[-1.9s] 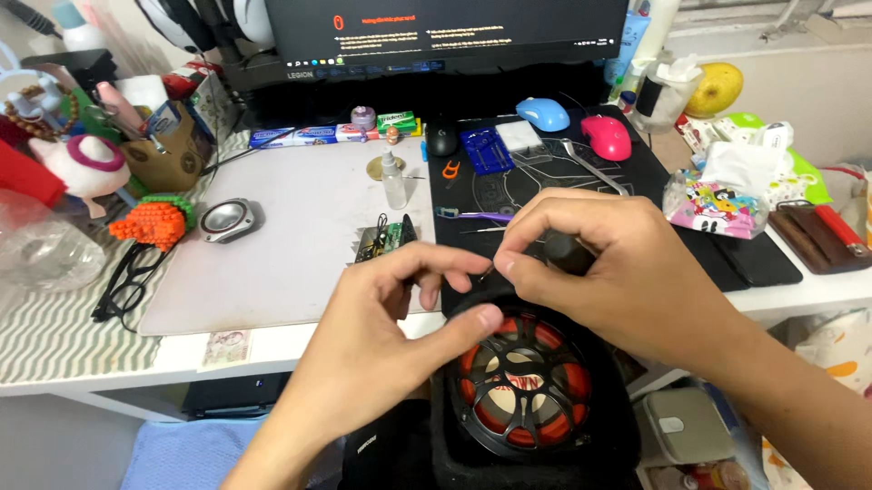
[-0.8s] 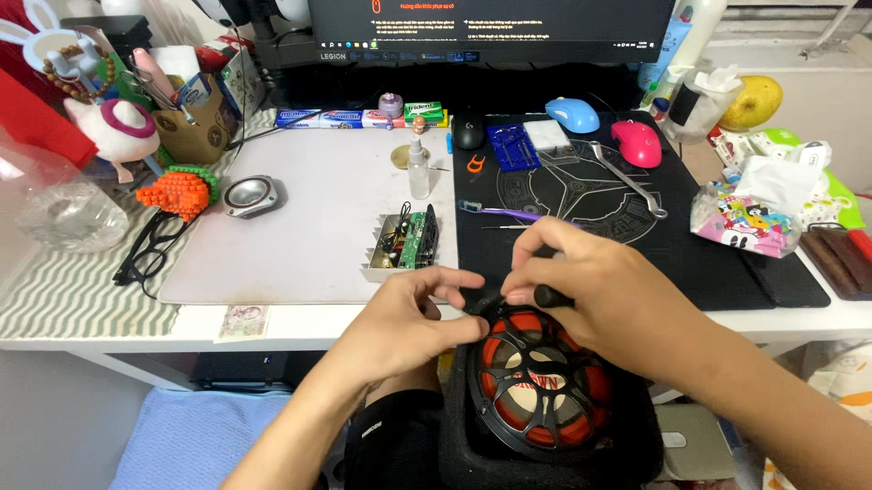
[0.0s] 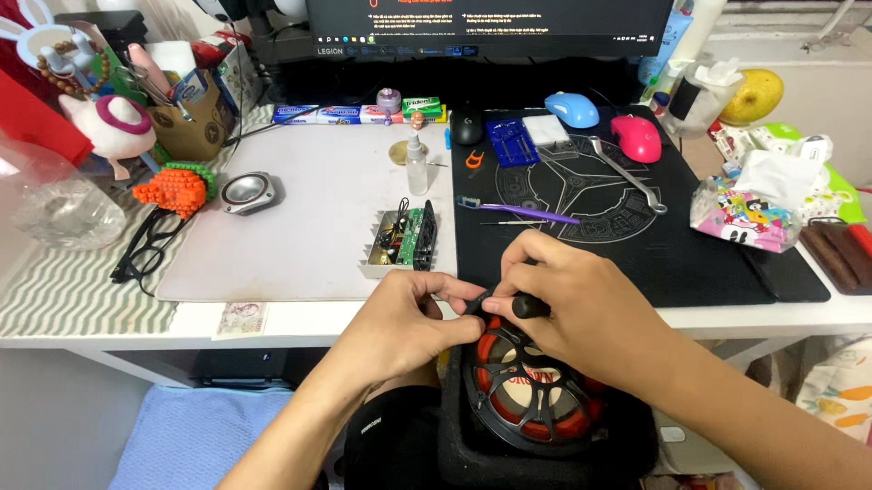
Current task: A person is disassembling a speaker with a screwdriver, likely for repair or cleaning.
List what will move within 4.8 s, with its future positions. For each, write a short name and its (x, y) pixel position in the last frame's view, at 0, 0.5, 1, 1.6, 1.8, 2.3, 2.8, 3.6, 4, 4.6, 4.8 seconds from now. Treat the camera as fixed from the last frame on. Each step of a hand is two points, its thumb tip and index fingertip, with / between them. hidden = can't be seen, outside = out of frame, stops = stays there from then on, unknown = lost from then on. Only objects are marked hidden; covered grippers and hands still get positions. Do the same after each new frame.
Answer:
black screwdriver: (529, 305) (576, 290) (684, 301) (630, 354) (620, 350) (648, 337) (548, 311) (506, 358) (496, 362) (483, 367) (479, 369)
black speaker box with red cone and grille: (535, 381) (537, 377) (544, 379) (545, 379) (546, 378) (541, 388) (545, 407) (547, 401) stops
left hand: (475, 329)/(490, 303) (384, 203)/(442, 182) (552, 351)/(564, 300) outside/(538, 367) outside/(538, 367) outside/(524, 375) (499, 484)/(485, 400) (476, 425)/(475, 416) (470, 426)/(471, 424) (458, 423)/(464, 421) (475, 412)/(485, 393)
right hand: (488, 306)/(509, 308) (510, 298)/(485, 274) (618, 310)/(612, 300) (600, 340)/(617, 341) (603, 349)/(615, 346) (601, 371)/(587, 317) (522, 324)/(516, 329) (491, 389)/(468, 359) (442, 405)/(571, 335) (422, 418)/(597, 350) (587, 321)/(525, 372)

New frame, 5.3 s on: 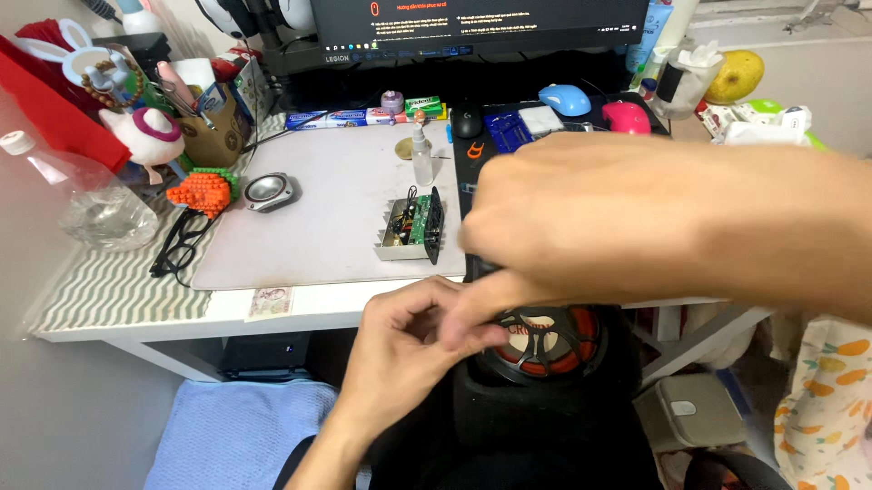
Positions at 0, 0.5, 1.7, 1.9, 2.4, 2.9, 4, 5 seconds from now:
black screwdriver: hidden hidden hidden (471, 283) (480, 290) (493, 275) (641, 221) (626, 217)
left hand: (503, 337)/(478, 330) (500, 328)/(473, 323) (469, 318)/(481, 305) (470, 315)/(487, 317) (476, 325)/(496, 284) (497, 335)/(493, 244) (607, 262)/(614, 250) (645, 250)/(584, 238)
right hand: (440, 350)/(575, 256) (443, 321)/(581, 241) (427, 352)/(523, 262) (480, 296)/(505, 267) (504, 306)/(521, 283) (443, 311)/(538, 291) (663, 208)/(644, 211) (595, 183)/(707, 185)

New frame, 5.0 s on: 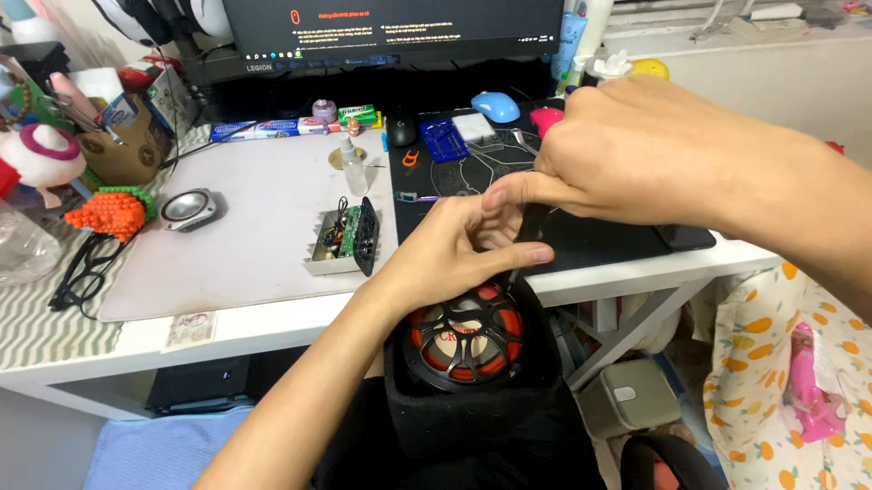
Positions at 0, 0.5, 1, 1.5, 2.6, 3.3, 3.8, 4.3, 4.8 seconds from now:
black screwdriver: (533, 223) (531, 227) (536, 232) (539, 232) (545, 234) (539, 239) (542, 233) (528, 251) (529, 251)
left hand: (547, 255)/(491, 247) (554, 259)/(494, 238) (558, 257)/(508, 243) (557, 280)/(546, 216) (536, 297)/(532, 249) (536, 360)/(500, 272) (533, 362)/(493, 275) stops
right hand: (501, 192)/(602, 190) (492, 212)/(603, 201) (494, 225)/(604, 206) (511, 205)/(597, 194) (537, 226)/(596, 206) (544, 243)/(548, 235) (560, 240)/(546, 232) (505, 247)/(586, 217) (512, 254)/(549, 238)

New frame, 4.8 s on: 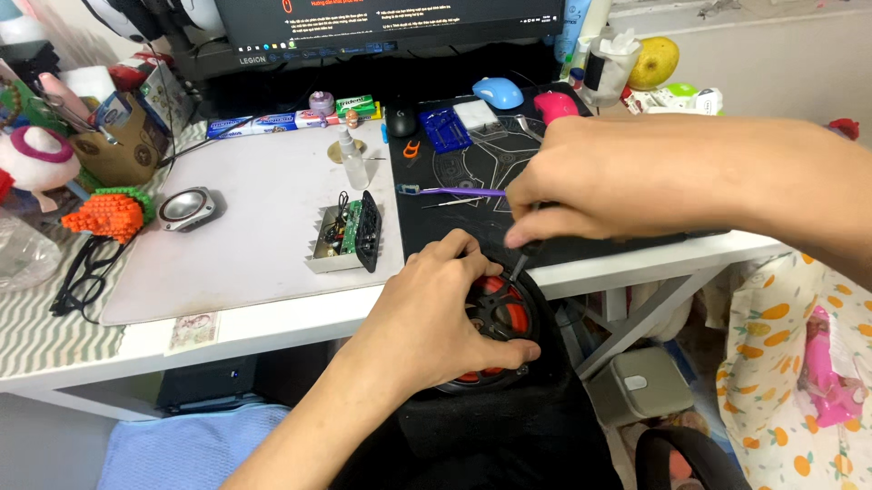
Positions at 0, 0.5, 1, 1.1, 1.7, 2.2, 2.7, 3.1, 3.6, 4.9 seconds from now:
black screwdriver: (534, 242) (536, 240) (524, 256) (529, 254) (535, 230) (531, 224) (529, 238) (535, 224) (542, 219) (592, 281)
black speaker box with red cone and grille: (477, 332) (477, 332) (478, 331) (479, 331) (480, 319) (480, 317) (480, 318) (482, 317) (479, 321) (476, 311)
small dark screw: (511, 283) (512, 283) (510, 286) (511, 285) (517, 273) (521, 264) (515, 268) (514, 274) (514, 279) hidden
left hand: (537, 361)/(497, 273) (538, 362)/(497, 270) (539, 358)/(498, 276) (540, 357)/(499, 276) (535, 353)/(501, 278) (536, 352)/(500, 276) (538, 351)/(500, 272) (538, 348)/(499, 266) (541, 350)/(502, 270) (531, 257)/(503, 258)
right hand: (515, 246)/(555, 228) (496, 239)/(594, 219) (510, 257)/(549, 220) (522, 247)/(582, 224) (551, 242)/(547, 236) (533, 228)/(557, 224) (534, 229)/(567, 230) (539, 246)/(556, 234) (540, 248)/(558, 230) (578, 310)/(572, 292)

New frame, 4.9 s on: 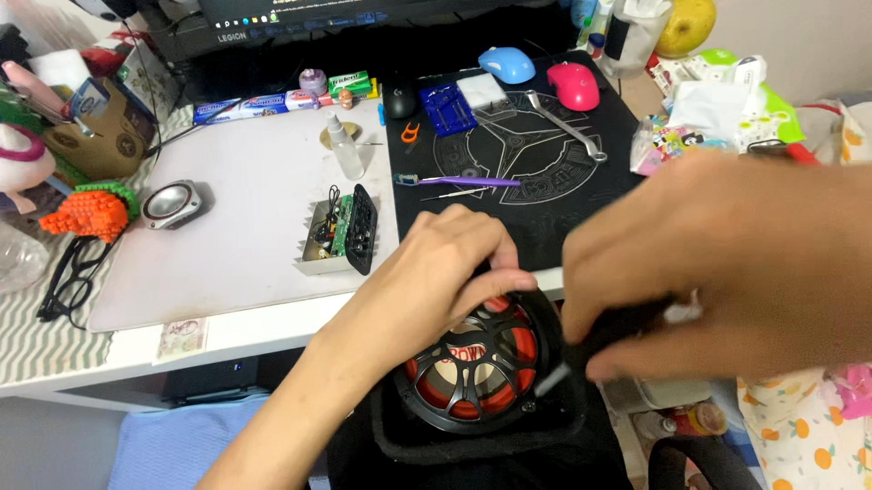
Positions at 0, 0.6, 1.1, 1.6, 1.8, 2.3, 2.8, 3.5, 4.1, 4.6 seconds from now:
black screwdriver: (606, 338) (569, 342) hidden hidden hidden (566, 376) (560, 404) hidden hidden (539, 419)
black speaker box with red cone and grille: (466, 357) (456, 356) (467, 356) (465, 355) (460, 351) (462, 374) (463, 382) (476, 381) (470, 385) (467, 386)
left hand: (534, 287)/(501, 284) (474, 388)/(440, 384) (471, 387)/(431, 383) (479, 382)/(439, 377) (474, 373)/(429, 379) (477, 376)/(435, 386) (473, 385)/(434, 392) (478, 385)/(438, 393) (474, 384)/(433, 394) (470, 383)/(430, 393)
right hand: (588, 375)/(581, 349) (619, 401)/(587, 409) (550, 453)/(543, 368) (529, 411)/(668, 390) (684, 412)/(594, 382) (550, 448)/(599, 346) (540, 396)/(729, 352) (513, 428)/(718, 409) (561, 432)/(595, 397) (600, 384)/(638, 388)

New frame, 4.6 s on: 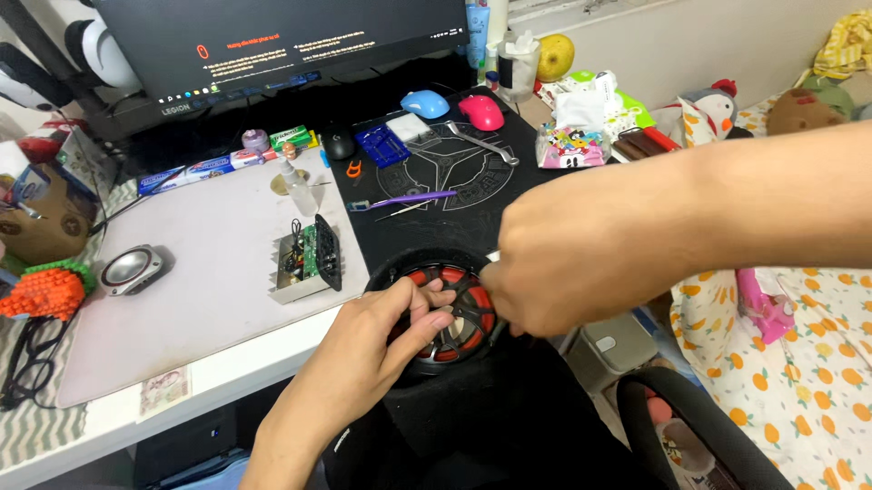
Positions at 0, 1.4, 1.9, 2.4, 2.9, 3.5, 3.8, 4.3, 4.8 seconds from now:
black screwdriver: (501, 328) (501, 332) (508, 309) (511, 315) (513, 307) (517, 297) (512, 303) (504, 311) (507, 316)
black speaker box with red cone and grille: (443, 314) (437, 309) (445, 304) (449, 307) (446, 310) (436, 307) (433, 304) (433, 304) (440, 294)
left hand: (446, 317)/(416, 336) (439, 312)/(416, 334) (446, 317)/(418, 327) (449, 320)/(422, 329) (446, 319)/(421, 327) (446, 318)/(417, 327) (319, 323)/(352, 338) (311, 311)/(338, 335) (343, 331)/(369, 356)
right hand: (536, 288)/(561, 283) (520, 343)/(567, 307) (515, 314)/(538, 292) (518, 326)/(554, 294) (563, 260)/(558, 289) (544, 275)/(532, 296) (510, 315)/(526, 297) (585, 261)/(497, 302) (631, 282)/(568, 317)

